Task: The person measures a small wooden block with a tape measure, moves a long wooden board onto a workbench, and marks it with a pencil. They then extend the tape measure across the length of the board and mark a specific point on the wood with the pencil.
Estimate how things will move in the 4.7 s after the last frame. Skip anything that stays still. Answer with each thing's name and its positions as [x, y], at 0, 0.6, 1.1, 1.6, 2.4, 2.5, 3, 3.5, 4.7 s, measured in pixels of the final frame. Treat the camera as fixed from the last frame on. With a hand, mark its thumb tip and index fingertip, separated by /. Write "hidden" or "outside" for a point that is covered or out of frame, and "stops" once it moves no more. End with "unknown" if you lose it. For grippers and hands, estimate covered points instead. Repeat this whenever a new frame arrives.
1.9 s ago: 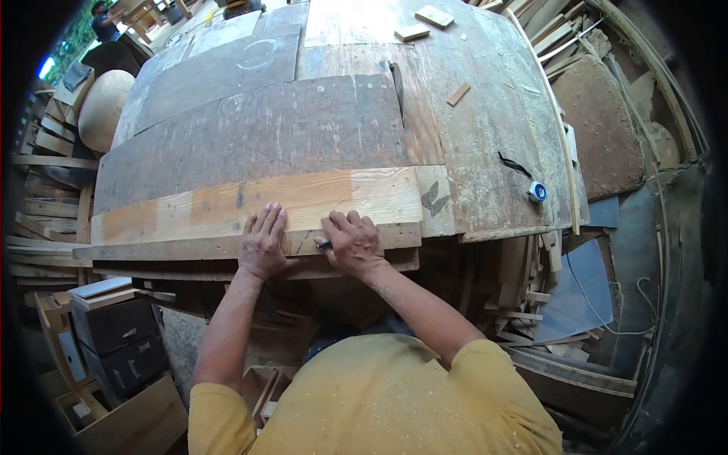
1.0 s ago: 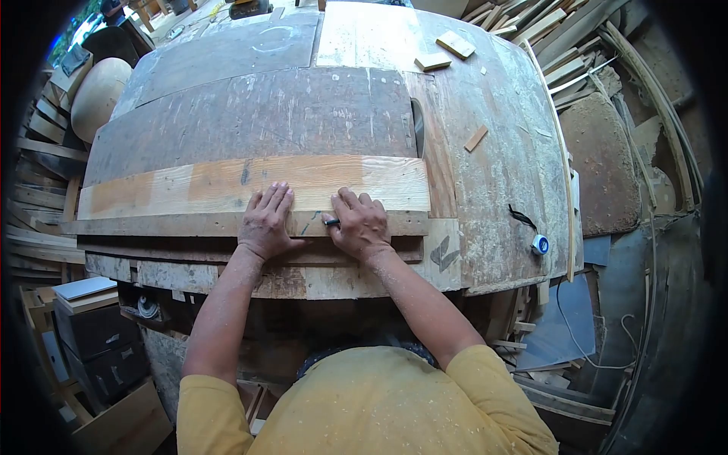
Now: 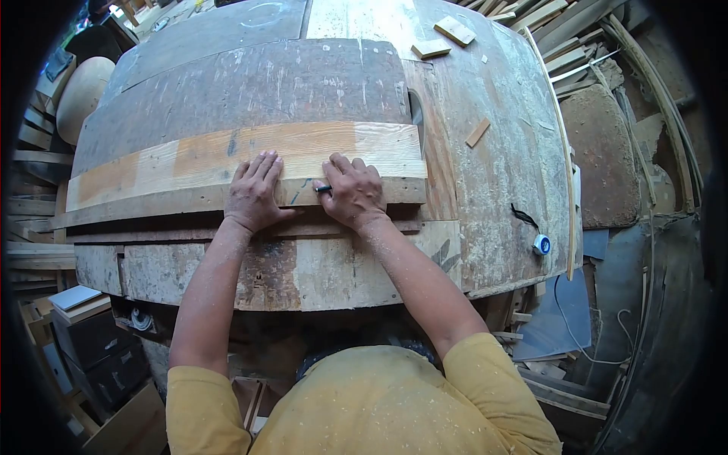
long light wooden board: [239, 156] [244, 139] [243, 138] [213, 195] [148, 298] [147, 295] [157, 330] [285, 438] [404, 318]
blue and white tape measure: [541, 245] [541, 245] [541, 245] [541, 245] [541, 245] [541, 245] [541, 245] [541, 245] [526, 333]
black marking pencil: [323, 190] [323, 171] [322, 165] [322, 223] [309, 251] [306, 242] [303, 283] [433, 413] hidden
dark plywood saw sled with wooden fence: [245, 107] [254, 91] [255, 92] [208, 148] [224, 166] stops
left hand: [293, 209]/[278, 157] [294, 193]/[280, 142] [278, 130]/[256, 111] [273, 179]/[244, 155] [286, 332]/[247, 309] [286, 332]/[246, 307] [194, 352]/[190, 330] [167, 404]/[166, 367] [310, 349]/[316, 330]
right hand: [321, 183]/[330, 171] [321, 166]/[330, 154] [324, 158]/[333, 149] [320, 222]/[329, 209] [295, 272]/[322, 253] [293, 266]/[322, 247] [289, 300]/[312, 277] [415, 429]/[430, 400] [528, 334]/[527, 325]

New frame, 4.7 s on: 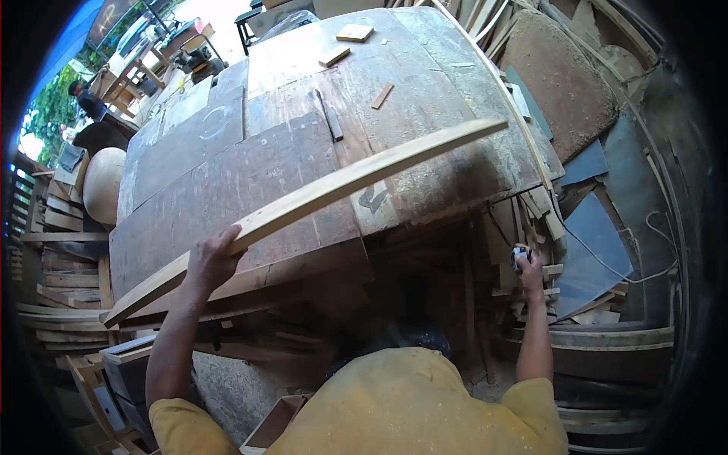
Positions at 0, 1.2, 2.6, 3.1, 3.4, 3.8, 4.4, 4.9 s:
long light wooden board: [284, 212] [299, 232] [338, 238] [339, 230] [356, 224] [288, 233] stops
blue and white tape measure: [521, 257] [483, 200] [514, 197] [510, 222] [455, 215] [358, 269] [316, 286] [357, 220]
left hand: [241, 250]/[237, 230] [289, 247]/[269, 210] [174, 273]/[162, 281] [181, 274]/[169, 280] [186, 271]/[174, 277] [234, 263]/[230, 259] [288, 292]/[283, 288] [166, 257]/[165, 257]
right hand: [518, 255]/[516, 248] [489, 187]/[474, 193] [521, 183]/[506, 189] [522, 206]/[500, 202] [471, 209]/[453, 204] [348, 277]/[351, 272] [320, 298]/[318, 274] [367, 229]/[362, 212]

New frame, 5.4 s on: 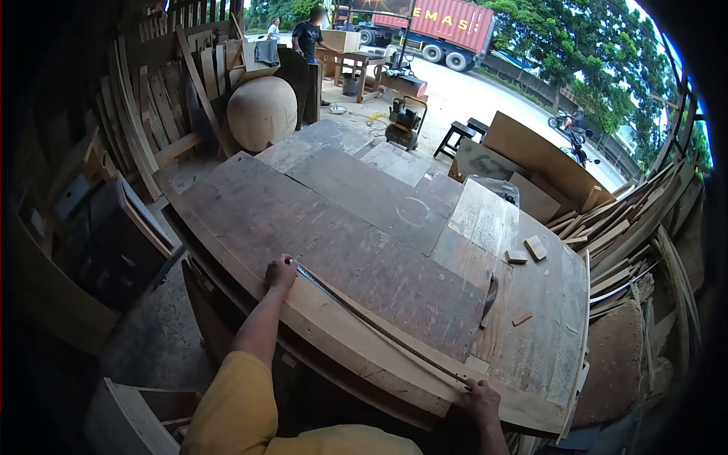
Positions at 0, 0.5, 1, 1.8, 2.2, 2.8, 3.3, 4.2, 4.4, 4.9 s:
blue and white tape measure: [471, 387] [471, 384] [472, 382] [470, 380] [470, 379] [474, 379] [480, 373] [501, 382] stops
left hand: [294, 261]/[290, 260] [294, 262]/[289, 261] [297, 261]/[293, 259] [294, 259]/[291, 259] [290, 256]/[290, 252] [294, 258]/[292, 256] [293, 258]/[291, 255] [294, 263]/[291, 254] [352, 296]/[350, 285] [421, 341]/[414, 337]
right hand: [462, 394]/[469, 383] [462, 390]/[469, 381] [463, 390]/[470, 379] [467, 386]/[471, 376] [469, 383]/[473, 373] [468, 381]/[474, 373] [471, 379]/[476, 369] [492, 389]/[496, 378] stops

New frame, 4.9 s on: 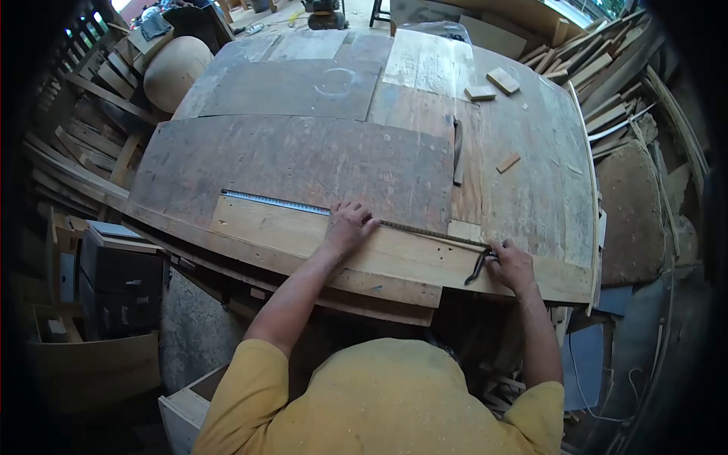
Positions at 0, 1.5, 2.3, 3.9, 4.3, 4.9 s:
blue and white tape measure: [497, 251] [528, 262] [532, 267] stops
left hand: [377, 221]/[369, 219] [403, 226]/[395, 223] [402, 224]/[394, 222] unknown
right hand: [489, 261]/[492, 245] [524, 272]/[532, 258] [472, 246]/[473, 239] [480, 243]/[481, 241] unknown

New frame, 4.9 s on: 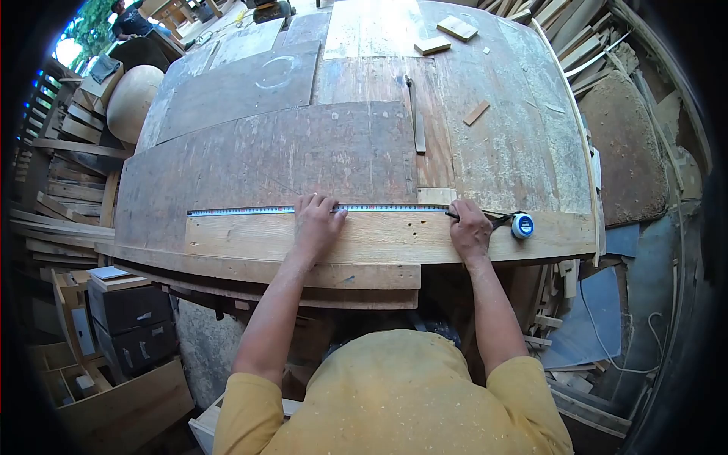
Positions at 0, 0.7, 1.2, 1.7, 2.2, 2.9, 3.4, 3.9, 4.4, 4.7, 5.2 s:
black marking pencil: [453, 215] [454, 215] [453, 216] [458, 222] [461, 230] [411, 217] stops
left hand: [343, 213]/[335, 204] [350, 208]/[342, 206] [357, 205]/[352, 204] stops
right hand: [455, 208]/[456, 207] [455, 208]/[455, 206] [455, 207]/[455, 205] [459, 210]/[457, 201] [460, 211]/[451, 212] [393, 211]/[394, 211] stops

